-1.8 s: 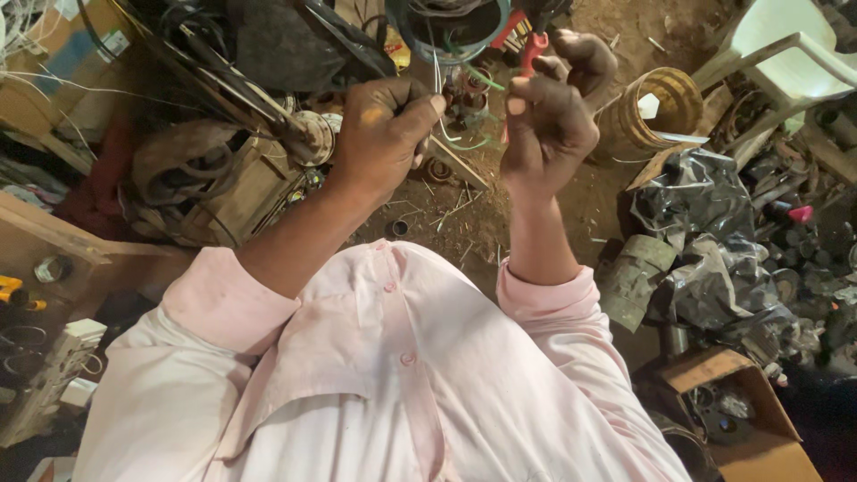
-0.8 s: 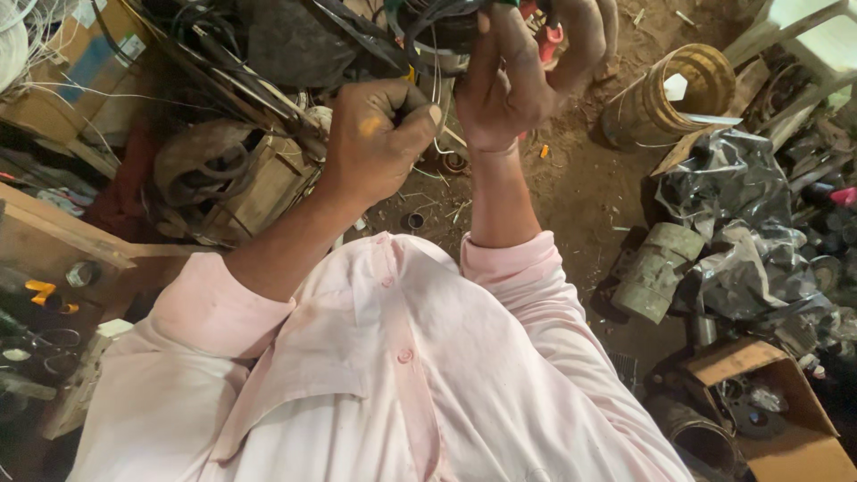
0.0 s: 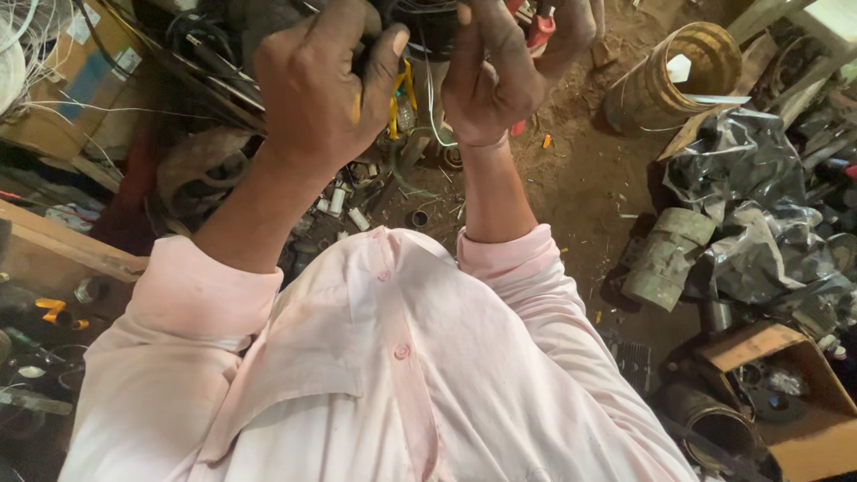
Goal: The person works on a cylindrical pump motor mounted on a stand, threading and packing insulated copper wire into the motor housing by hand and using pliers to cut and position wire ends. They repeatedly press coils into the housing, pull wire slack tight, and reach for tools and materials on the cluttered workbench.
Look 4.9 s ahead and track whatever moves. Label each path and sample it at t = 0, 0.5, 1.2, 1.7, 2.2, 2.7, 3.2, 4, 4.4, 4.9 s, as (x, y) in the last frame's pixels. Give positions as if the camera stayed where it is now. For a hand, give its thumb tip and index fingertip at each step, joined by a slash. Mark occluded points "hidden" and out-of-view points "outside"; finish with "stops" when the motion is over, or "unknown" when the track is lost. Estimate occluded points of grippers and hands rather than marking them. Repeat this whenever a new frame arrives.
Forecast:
folded white wire piece: (431, 107) (431, 107) (431, 107) (431, 107) (431, 107) (452, 102) (473, 98) (483, 126) (454, 95) (420, 57)
black motor lead cable: (368, 27) (368, 34) hidden hidden hidden hidden hidden hidden hidden (407, 18)
left hand: (394, 32)/(368, 47) (400, 33)/(373, 47) (387, 37)/(412, 1) (375, 34)/(382, 41) (376, 52)/(368, 51) (375, 21)/(382, 17) outside (405, 25)/(401, 22) (406, 28)/(425, 1) (422, 65)/(418, 25)
right hand: (469, 5)/outside (477, 13)/outside (471, 35)/(470, 17) (468, 29)/(460, 5) (467, 35)/(468, 13) (444, 107)/(443, 75) (463, 144)/(465, 118) (494, 106)/(488, 86) (457, 70)/(447, 39) (456, 56)/(458, 49)

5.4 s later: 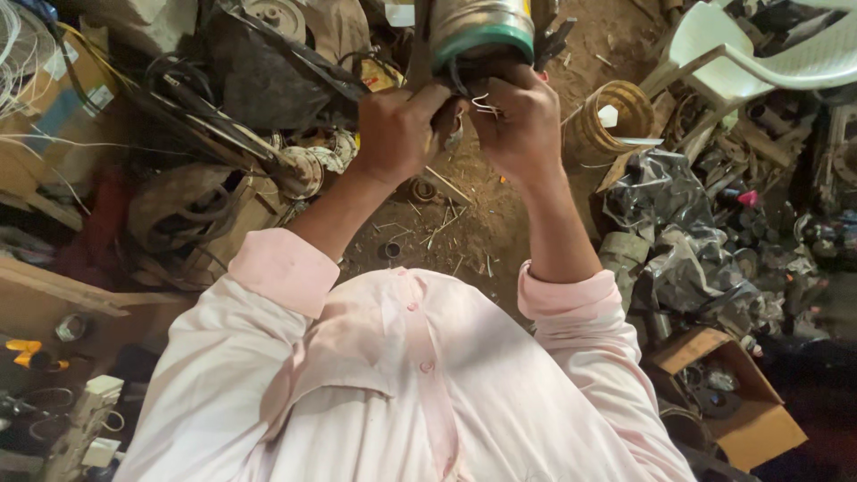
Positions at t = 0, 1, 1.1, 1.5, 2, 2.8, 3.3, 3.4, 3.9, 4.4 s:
folded white wire piece: (481, 103) (510, 86) (510, 85) (499, 88) (482, 122) (544, 104) (536, 135) (536, 136) (527, 122) (493, 142)
black motor lead cable: (453, 80) (459, 73) (458, 72) (449, 68) (444, 73) (348, 50) (425, 55) (422, 56) (410, 51) (415, 52)
left hand: (463, 104)/(447, 103) (468, 98)/(463, 93) (464, 98)/(463, 96) (451, 129)/(452, 121) (428, 94)/(430, 88) (451, 91)/(471, 75) (449, 84)/(468, 85) (452, 89)/(467, 89) (440, 104)/(462, 93) (442, 106)/(464, 96)
right hand: (463, 102)/(475, 93) (473, 99)/(485, 87) (473, 98)/(485, 87) (476, 96)/(483, 81) (468, 116)/(485, 85) (597, 80)/(556, 79) (531, 136)/(536, 121) (541, 144)/(546, 129) (523, 120)/(528, 108) (486, 127)/(492, 114)

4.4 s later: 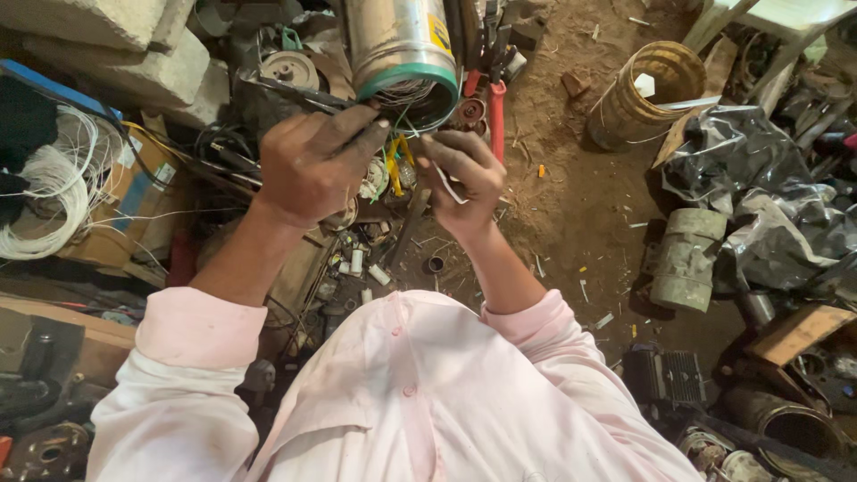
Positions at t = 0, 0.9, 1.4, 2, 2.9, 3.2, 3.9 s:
folded white wire piece: (437, 163) (405, 162) (419, 164) (419, 164) (415, 161) (412, 153) hidden
thin green binding cord: (398, 131) (398, 131) (398, 131) (487, 114) (377, 177) (377, 177) (382, 169)
black motor lead cable: (321, 99) (327, 104) (317, 110) (312, 112) (312, 112) (311, 111) (285, 111)
right hand: (426, 150)/(425, 138) (435, 162)/(415, 130) (444, 138)/(417, 104) (535, 150)/(539, 133) (425, 199)/(426, 178) (420, 198)/(429, 177) (389, 149)/(368, 146)

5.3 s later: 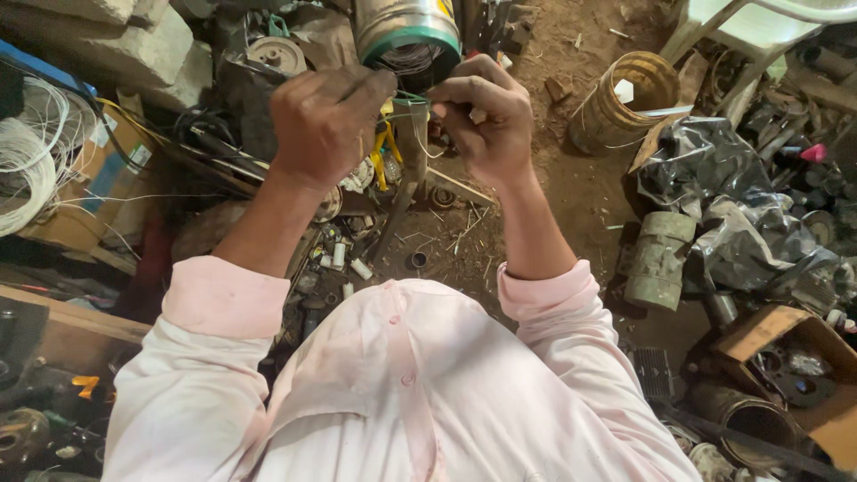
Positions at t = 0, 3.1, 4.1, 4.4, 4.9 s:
folded white wire piece: (418, 134) (418, 134) (441, 164) (442, 192) (560, 96)
thin green binding cord: (412, 102) hidden (432, 93) stops
left hand: (376, 88)/(387, 80) (389, 121)/(388, 110) (387, 119)/(365, 107) (388, 110)/(364, 107) (384, 110)/(358, 109)
right hand: (431, 104)/(434, 96) (448, 92)/(451, 78) (446, 229)/(450, 205) (463, 246)/(460, 237) (578, 134)/(583, 120)

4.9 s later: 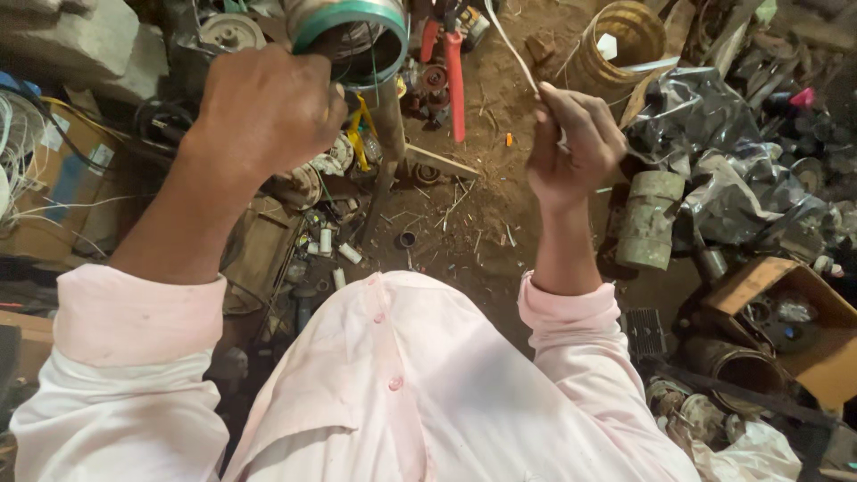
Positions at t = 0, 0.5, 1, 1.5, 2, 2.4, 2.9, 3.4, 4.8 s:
folded white wire piece: (520, 60) (483, 63) hidden hidden hidden hidden hidden hidden hidden
thin green binding cord: (374, 74) (374, 74) (374, 74) (376, 55) (352, 58) (362, 64) (351, 51) hidden hidden
black motor lead cable: hidden hidden (206, 47) (227, 58) (209, 53) (217, 62) (233, 63) (232, 64) (215, 81)
left hand: (337, 90)/(308, 91) (333, 93)/(306, 88) (329, 86)/(323, 41) (336, 79)/(333, 57) (345, 81)/(336, 51) (351, 74)/(342, 59) (359, 67)/(333, 38) (364, 66)/(338, 52) (354, 57)/(348, 47)
right hand: (549, 101)/(553, 85) (510, 102)/(511, 80) (393, 138)/(402, 93) (388, 95)/(377, 74) (373, 74)/(370, 66) (384, 78)/(387, 79) (376, 85)/(375, 73) (375, 80)/(376, 69) (376, 42)/(377, 47)

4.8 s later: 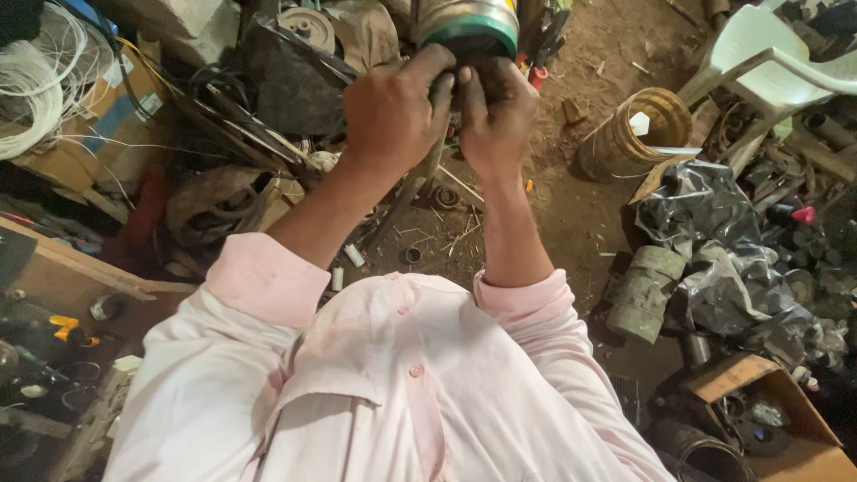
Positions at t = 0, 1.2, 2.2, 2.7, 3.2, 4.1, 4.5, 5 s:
thin green binding cord: hidden (446, 133) (472, 128) hidden hidden (445, 183) (453, 107) (453, 107)
left hand: (449, 74)/(448, 65) (423, 80)/(422, 76) (431, 72)/(441, 74) (445, 82)/(450, 70) (447, 81)/(451, 73) (440, 58)/(438, 59) (422, 60)/(448, 60) (438, 51)/(437, 48)
right hand: (467, 68)/(466, 72) (451, 166)/(453, 164) (468, 123)/(496, 106) (484, 90)/(517, 96) (499, 98)/(523, 98) (471, 240)/(463, 258) (537, 165)/(553, 157) (480, 106)/(512, 94)

